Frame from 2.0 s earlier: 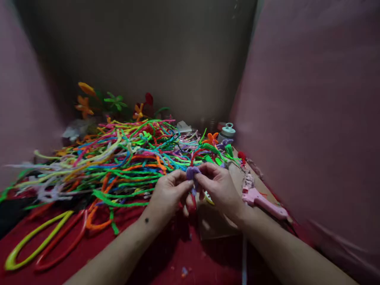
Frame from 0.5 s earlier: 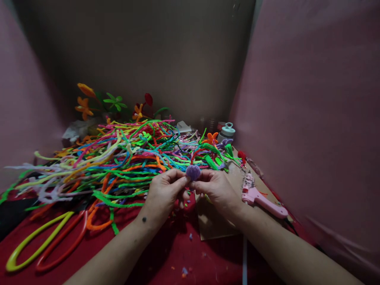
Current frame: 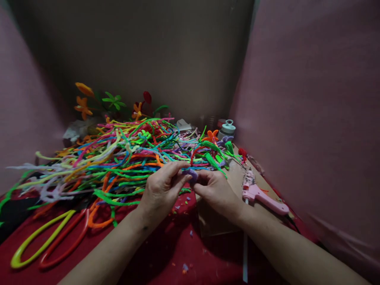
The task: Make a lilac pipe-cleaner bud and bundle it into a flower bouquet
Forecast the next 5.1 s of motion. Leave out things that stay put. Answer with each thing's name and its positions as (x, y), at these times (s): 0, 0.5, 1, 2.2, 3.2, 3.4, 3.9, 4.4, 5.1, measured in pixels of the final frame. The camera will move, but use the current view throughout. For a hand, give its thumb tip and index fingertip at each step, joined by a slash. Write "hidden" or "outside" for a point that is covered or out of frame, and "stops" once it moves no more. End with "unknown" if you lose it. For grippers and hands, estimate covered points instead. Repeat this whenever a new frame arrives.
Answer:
left hand: (189, 176)/(190, 169) (186, 180)/(191, 179) (189, 180)/(192, 181) (185, 187)/(200, 179) (186, 176)/(185, 179) (187, 176)/(185, 178) (187, 176)/(184, 180) (189, 174)/(184, 175) (197, 179)/(195, 187)
right hand: (194, 186)/(187, 187) (195, 184)/(191, 191) (191, 182)/(193, 192) (202, 176)/(193, 174) (193, 182)/(193, 191) (193, 182)/(191, 190) (194, 185)/(196, 193) (193, 182)/(196, 193) (194, 177)/(196, 185)

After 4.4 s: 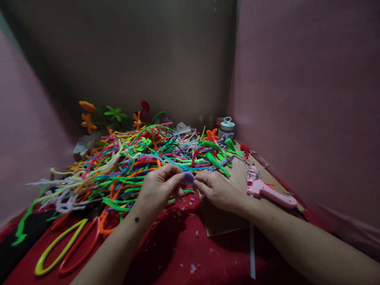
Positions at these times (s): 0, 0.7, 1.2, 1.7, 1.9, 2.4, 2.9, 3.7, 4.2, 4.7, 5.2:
lilac pipe-cleaner petal: (188, 178) (189, 170) (192, 168) (191, 169) (196, 181) (207, 179) stops
left hand: (188, 174)/(184, 176) (197, 178)/(197, 187) (193, 176)/(191, 186) (193, 176)/(188, 188) (198, 187)/(191, 198) (196, 189)/(195, 199) (194, 186)/(196, 194) (196, 184)/(196, 187) stops
right hand: (194, 182)/(198, 193) (194, 177)/(196, 185) (193, 181)/(196, 187) (204, 191)/(202, 195) (223, 160)/(217, 161) (225, 158)/(220, 158) unknown

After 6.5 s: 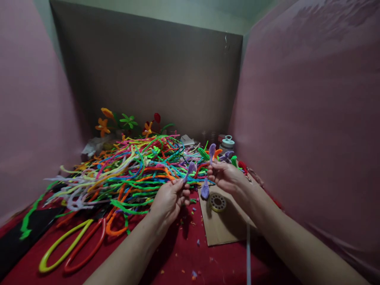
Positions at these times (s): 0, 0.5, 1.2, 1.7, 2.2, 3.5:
lilac pipe-cleaner petal: (190, 169) (198, 170) (195, 168) (195, 170) hidden (205, 194)
lilac pipe-cleaner petal: hidden (204, 171) (203, 178) (207, 175) (207, 177) (193, 179)
pink hot glue gun: (262, 203) (262, 203) (262, 203) (262, 203) (262, 203) (258, 176)
left hand: (187, 180)/(187, 184) (197, 182)/(196, 189) (196, 183)/(194, 190) (198, 184)/(196, 191) unknown

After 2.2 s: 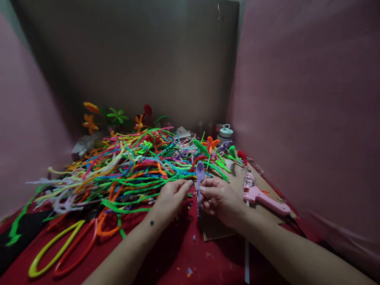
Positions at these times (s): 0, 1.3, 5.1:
lilac pipe-cleaner petal: (200, 171) (185, 175) (177, 171)
pink hot glue gun: (261, 197) (255, 169) hidden
right hand: (198, 190)/(200, 191) (254, 182)/(243, 176) unknown

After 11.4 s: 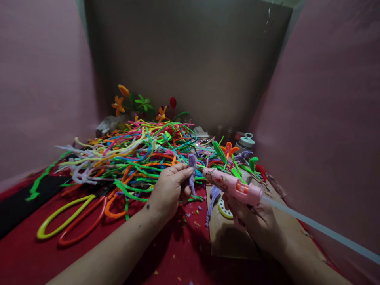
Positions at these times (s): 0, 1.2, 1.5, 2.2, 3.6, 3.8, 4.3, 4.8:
lilac pipe-cleaner petal: (214, 196) (214, 196) (214, 196) (214, 196) (221, 176) (217, 174) (220, 171) (219, 178)
lilac pipe-cleaner petal: (192, 164) (190, 163) (195, 164) (196, 164) (205, 171) (205, 171) (205, 171) (207, 177)
pink hot glue gun: hidden hidden hidden (269, 203) (282, 214) stops
left hand: (195, 169)/(191, 177) (194, 167)/(190, 178) (197, 170)/(192, 180) (199, 170)/(194, 179) (207, 176)/(206, 180) (208, 177)/(208, 179) (207, 177)/(204, 182) (212, 185)/(205, 189)

